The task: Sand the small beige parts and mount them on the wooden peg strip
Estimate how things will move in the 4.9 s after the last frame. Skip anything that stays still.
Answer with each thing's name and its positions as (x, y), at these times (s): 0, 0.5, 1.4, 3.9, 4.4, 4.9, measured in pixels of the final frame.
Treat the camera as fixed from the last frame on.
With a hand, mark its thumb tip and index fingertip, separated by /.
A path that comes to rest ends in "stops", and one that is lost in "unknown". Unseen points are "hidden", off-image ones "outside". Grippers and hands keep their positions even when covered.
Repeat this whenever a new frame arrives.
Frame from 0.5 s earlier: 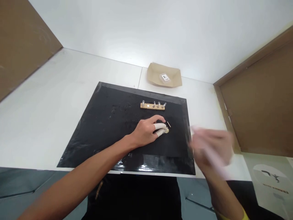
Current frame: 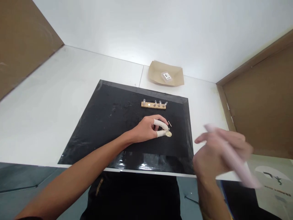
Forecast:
pink pen-shaped tool: hidden (226, 165) (182, 169) (214, 160) (183, 164) hidden

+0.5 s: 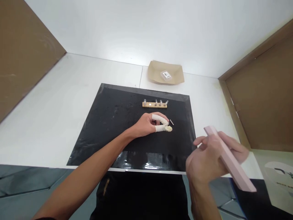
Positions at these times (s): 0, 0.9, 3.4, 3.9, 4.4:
pink pen-shaped tool: (230, 159) (185, 166) (218, 155) (186, 161) hidden
right hand: (190, 137)/(187, 134) (185, 139)/(184, 141) (183, 135)/(183, 136) (190, 128)/(190, 138) unknown

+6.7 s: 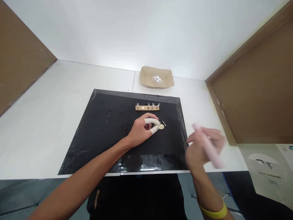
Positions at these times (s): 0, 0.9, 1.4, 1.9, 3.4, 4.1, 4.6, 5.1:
pink pen-shaped tool: (208, 146) (200, 146) (195, 146) hidden (172, 148) (171, 148) (172, 148) (173, 149)
small peg with round beige base: (162, 126) (161, 127) (161, 129) (159, 124) (142, 108) stops
left hand: (158, 126)/(159, 126) (162, 127)/(158, 127) (160, 129)/(159, 129) (155, 124)/(157, 124) (140, 109)/(136, 100) (140, 109)/(139, 105) (142, 111)/(133, 98) (88, 97)/(137, 99)

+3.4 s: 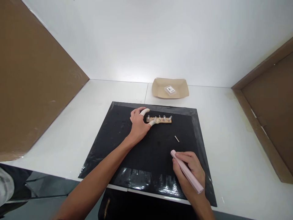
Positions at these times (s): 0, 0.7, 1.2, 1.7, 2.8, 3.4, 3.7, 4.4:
pink pen-shaped tool: (187, 172) (185, 171) (186, 172) (187, 174) (141, 179) stops
small peg with round beige base: (160, 119) (160, 119) (160, 119) (160, 119) (160, 119) (159, 119) (159, 119) (154, 136)
left hand: (153, 121)/(149, 111) (153, 121)/(152, 116) (154, 124)/(146, 110) (104, 115)/(147, 114) (157, 125)/(157, 115) (157, 121)/(158, 120) (156, 120)/(157, 121) (150, 134)/(152, 135)
right hand: (176, 159)/(175, 156) (175, 159)/(173, 157) (174, 160)/(173, 157) (175, 162)/(173, 160) (142, 207)/(135, 194) (138, 204)/(134, 192) (137, 203)/(133, 192) (141, 206)/(136, 192)

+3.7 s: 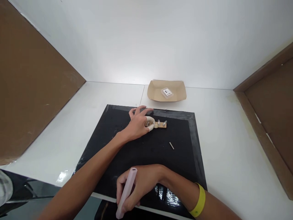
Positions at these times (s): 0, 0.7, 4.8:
small peg with round beige base: (154, 123) (147, 143) (162, 146)
left hand: (151, 124)/(152, 126) (142, 141)/(145, 141) (158, 146)/(159, 144)

